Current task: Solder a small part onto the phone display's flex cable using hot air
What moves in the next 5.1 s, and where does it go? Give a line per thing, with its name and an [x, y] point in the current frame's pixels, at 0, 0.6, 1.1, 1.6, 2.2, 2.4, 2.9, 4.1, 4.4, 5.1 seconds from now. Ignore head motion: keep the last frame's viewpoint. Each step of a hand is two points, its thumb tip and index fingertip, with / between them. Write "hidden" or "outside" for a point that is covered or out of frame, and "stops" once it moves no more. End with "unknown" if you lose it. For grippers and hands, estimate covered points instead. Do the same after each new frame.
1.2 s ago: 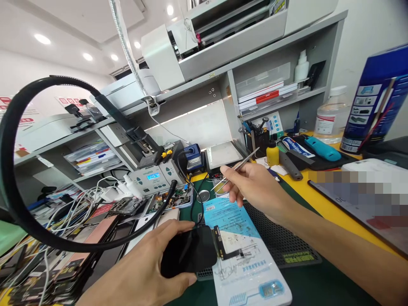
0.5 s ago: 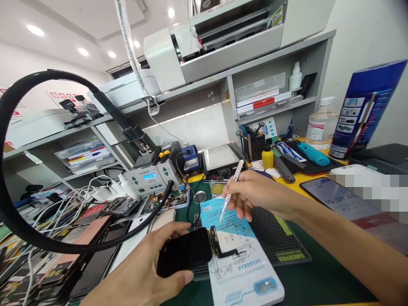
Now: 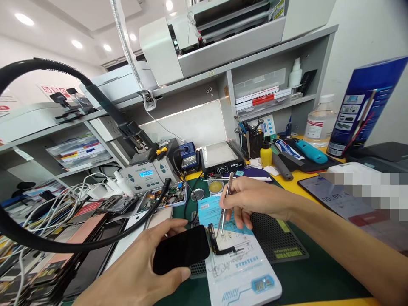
left hand: [182, 264]/[184, 224] [177, 271]/[185, 231] [178, 272]/[185, 232] [178, 269]/[182, 228] [181, 269]/[184, 228] [181, 269]/[184, 226] [177, 272]/[187, 229] [186, 273]/[195, 228] stops
right hand: [220, 206]/[226, 210] [227, 218]/[223, 213] [226, 214]/[222, 207] [226, 213]/[222, 205] [218, 196]/[227, 207] [219, 198]/[226, 211] [221, 200]/[226, 214] [223, 193]/[222, 214] [223, 194]/[222, 216] [221, 193]/[222, 219]

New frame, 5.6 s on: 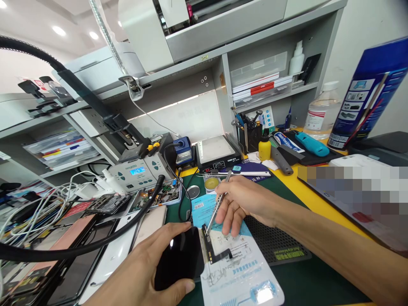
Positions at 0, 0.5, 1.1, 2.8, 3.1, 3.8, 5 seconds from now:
metal tweezers: [219, 202] [220, 202] [221, 205] [221, 208] [223, 208] [223, 209] [219, 215]
right hand: [215, 192]/[220, 219] [216, 193]/[222, 216] [217, 194]/[222, 210] [220, 192]/[227, 203] [222, 192]/[228, 198] [220, 195]/[226, 203] [220, 195]/[222, 213]

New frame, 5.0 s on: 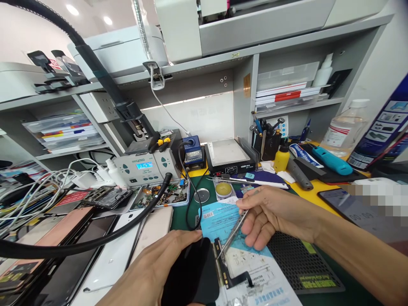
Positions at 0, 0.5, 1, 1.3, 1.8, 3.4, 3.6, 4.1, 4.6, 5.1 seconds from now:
metal tweezers: [237, 227] [237, 226] [252, 237] [258, 242] [253, 248] hidden hidden [254, 241] [249, 244] [246, 243]
right hand: [237, 205]/[242, 226] [237, 205]/[242, 219] [255, 236]/[256, 231] [263, 240]/[267, 244] [261, 241]/[269, 254] unknown

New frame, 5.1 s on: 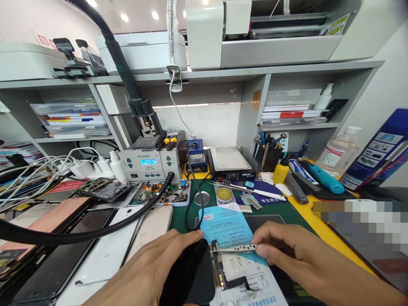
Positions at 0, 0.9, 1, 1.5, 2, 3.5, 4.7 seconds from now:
phone display with flex cable: [189, 275] [188, 274] [188, 274] [185, 272] [187, 274] [185, 272] [183, 264]
left hand: [184, 304]/[196, 236] [182, 301]/[195, 235] [182, 302]/[196, 236] [179, 295]/[194, 234] [177, 301]/[199, 235] [177, 303]/[195, 233] [181, 293]/[192, 226]

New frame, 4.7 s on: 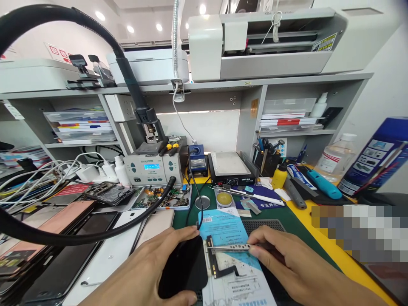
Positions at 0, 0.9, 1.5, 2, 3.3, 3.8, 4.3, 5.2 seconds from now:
phone display with flex cable: [184, 266] [167, 232] [166, 255] [173, 260] [176, 265] [172, 258] [179, 262] [182, 263]
metal tweezers: [242, 247] [258, 227] [266, 221] [265, 229] [311, 210] [294, 184] [271, 203] [278, 205]
left hand: [182, 294]/[193, 229] [185, 231]/[184, 204] [185, 201]/[218, 239] [186, 212]/[220, 241] [183, 219]/[214, 245] [186, 213]/[218, 258] [187, 217]/[225, 261] [192, 222]/[222, 264]
right hand: [252, 247]/[251, 255] [264, 228]/[266, 240] [273, 217]/[273, 234] [271, 225]/[273, 243] [303, 210]/[302, 218] [280, 178]/[279, 200] [253, 195]/[258, 214] [260, 198]/[264, 216]

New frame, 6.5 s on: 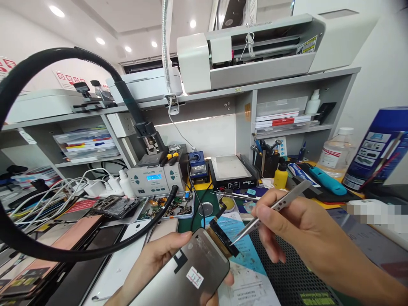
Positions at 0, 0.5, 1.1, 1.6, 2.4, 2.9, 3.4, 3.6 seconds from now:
phone display with flex cable: [185, 275] [183, 276] [192, 272] [190, 273] [190, 270] [189, 272] [194, 271] [194, 270]
metal tweezers: [272, 211] [270, 211] [273, 209] [276, 211] [287, 213] [281, 218] [278, 222] [280, 222]
left hand: [192, 229]/[229, 278] [191, 230]/[228, 269] [193, 229]/[230, 271] [193, 231]/[225, 263] [193, 227]/[226, 262] [192, 229]/[226, 263] [194, 229]/[231, 259] [193, 229]/[230, 258]
right hand: [249, 207]/[249, 216] [253, 206]/[259, 225] [253, 206]/[257, 221] [253, 207]/[259, 224] [260, 210]/[264, 229] [254, 219]/[256, 232] [251, 219]/[252, 235] [255, 216]/[257, 237]

